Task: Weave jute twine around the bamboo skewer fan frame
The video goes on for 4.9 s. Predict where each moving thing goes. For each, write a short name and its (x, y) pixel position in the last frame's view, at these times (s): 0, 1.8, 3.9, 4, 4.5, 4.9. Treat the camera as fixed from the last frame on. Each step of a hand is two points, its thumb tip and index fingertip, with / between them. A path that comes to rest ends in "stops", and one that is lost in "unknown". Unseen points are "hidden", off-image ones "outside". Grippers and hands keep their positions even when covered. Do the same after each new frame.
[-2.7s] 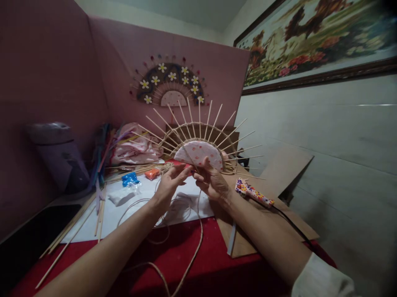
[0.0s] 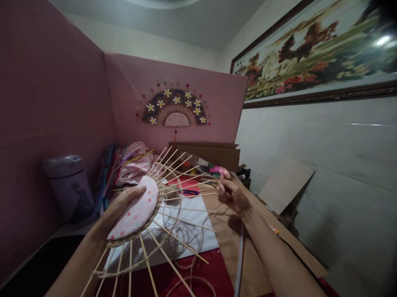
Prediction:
bamboo skewer fan frame with pink dotted base: (148, 213) (164, 219) (170, 223) (170, 223) (168, 222) (168, 220)
jute twine strand: (182, 236) (188, 230) stops
left hand: (148, 191)/(149, 193) (163, 194)/(162, 198) (170, 198)/(169, 202) (170, 198)/(169, 202) (168, 196)/(169, 199) (168, 195)/(169, 196)
right hand: (222, 178)/(226, 192) (206, 186)/(206, 194) (204, 194)/(201, 188) (203, 192)/(201, 189) (202, 197)/(203, 195) (203, 195)/(201, 191)

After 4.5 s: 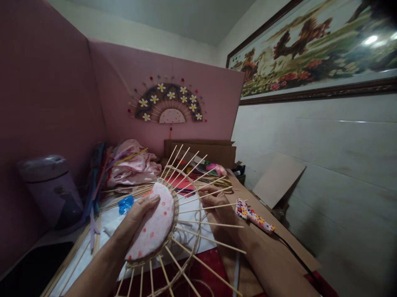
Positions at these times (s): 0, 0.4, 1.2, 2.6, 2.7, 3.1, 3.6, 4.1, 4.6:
bamboo skewer fan frame with pink dotted base: (164, 225) (163, 224) (156, 220) (157, 219) (157, 219) (157, 218) (154, 215) (147, 210) (146, 210)
jute twine strand: (185, 233) (185, 234) (180, 233) (181, 237) (181, 237) (181, 236) (176, 235) stops
left hand: (163, 198)/(165, 201) (163, 198)/(164, 198) (155, 195)/(160, 195) (155, 193)/(155, 195) (157, 194)/(156, 194) (154, 193)/(154, 193) (149, 192)/(152, 192) (142, 188)/(139, 189) (139, 188)/(140, 187)
right hand: (199, 198)/(200, 195) (201, 196)/(198, 191) (211, 187)/(213, 191) (196, 214)/(195, 213) (195, 216)/(196, 216) (194, 213)/(193, 214) (194, 202)/(193, 205) (210, 186)/(210, 191) (211, 187)/(214, 192)

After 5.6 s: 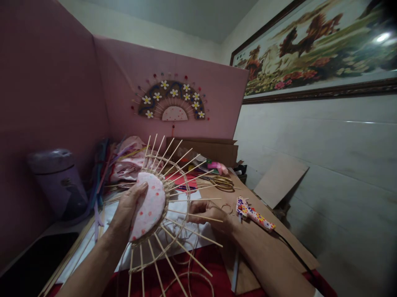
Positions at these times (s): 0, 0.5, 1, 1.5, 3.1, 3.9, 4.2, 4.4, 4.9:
bamboo skewer fan frame with pink dotted base: (157, 207) (153, 204) (153, 204) (148, 199) (140, 196) (153, 198) stops
left hand: (149, 185)/(152, 187) (144, 186)/(150, 185) (145, 186)/(149, 185) (138, 182)/(140, 180) (130, 181)/(133, 180) (139, 184)/(149, 181) (150, 190)/(157, 187) (150, 190)/(156, 186) (150, 189)/(154, 184)
right hand: (189, 219)/(190, 221) (192, 210)/(188, 205) (193, 208)/(184, 196) (197, 207)/(188, 199) (199, 204)/(191, 200) (183, 218)/(177, 213) (183, 216)/(176, 210) (183, 218)/(175, 215) (185, 213)/(179, 202)

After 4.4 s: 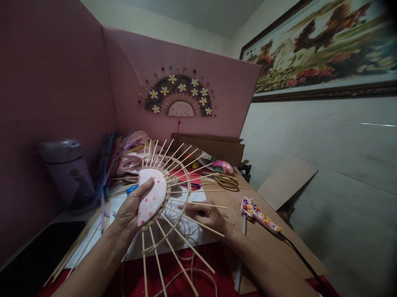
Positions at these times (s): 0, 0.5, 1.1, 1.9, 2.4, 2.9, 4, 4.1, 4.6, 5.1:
bamboo skewer fan frame with pink dotted base: (159, 192) (159, 193) (162, 196) (158, 191) (156, 188) (155, 186) (140, 175) (140, 175) (140, 178) (146, 180)
left hand: (155, 184)/(160, 181) (154, 183)/(159, 179) (158, 187)/(165, 183) (152, 183)/(156, 178) (148, 180)/(153, 175) (152, 184)/(155, 179) (138, 179)/(140, 173) (139, 179)/(140, 173) (138, 179)/(138, 171) (144, 181)/(145, 174)
right hand: (187, 214)/(179, 211) (190, 209)/(183, 198) (193, 207)/(192, 179) (184, 218)/(184, 225) (190, 206)/(185, 201) (191, 205)/(186, 204) (198, 207)/(192, 203) (196, 211)/(188, 207) (194, 216)/(183, 212) (189, 225)/(177, 225)

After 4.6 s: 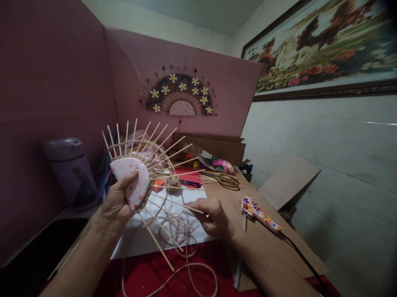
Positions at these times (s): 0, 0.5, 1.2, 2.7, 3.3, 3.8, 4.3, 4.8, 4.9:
bamboo skewer fan frame with pink dotted base: (140, 176) (146, 178) (149, 180) (135, 175) (136, 170) (139, 173) (133, 172) (140, 174) (145, 173)
left hand: (139, 176)/(138, 169) (144, 179)/(145, 172) (149, 180)/(148, 174) (134, 175)/(133, 168) (135, 173)/(133, 167) (144, 178)/(140, 168) (136, 176)/(133, 167) (142, 177)/(138, 167) (146, 179)/(145, 169)
right hand: (193, 214)/(183, 210) (188, 223)/(177, 222) (187, 222)/(175, 222) (195, 214)/(191, 214) (190, 220)/(185, 219) (187, 226)/(176, 219) (190, 211)/(183, 212) (188, 215)/(182, 218) (186, 213)/(181, 217)

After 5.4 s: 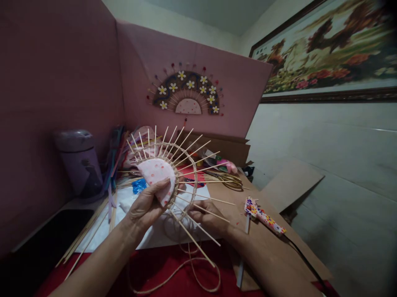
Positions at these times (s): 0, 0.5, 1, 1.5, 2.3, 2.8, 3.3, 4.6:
bamboo skewer fan frame with pink dotted base: (165, 172) (166, 172) (168, 173) (148, 164) (138, 146) (155, 140) (172, 145) (182, 148)
left hand: (168, 183)/(171, 173) (169, 179)/(175, 175) (172, 183)/(178, 177) (160, 172)/(161, 165) (158, 160)/(154, 153) (177, 155)/(170, 150) (187, 151)/(188, 150) (191, 152)/(195, 149)
right hand: (189, 215)/(186, 221) (186, 216)/(183, 224) (189, 207)/(187, 211) (189, 203)/(188, 208) (191, 201)/(189, 203) (199, 199)/(192, 196) (202, 193)/(196, 187) (208, 185)/(204, 181)

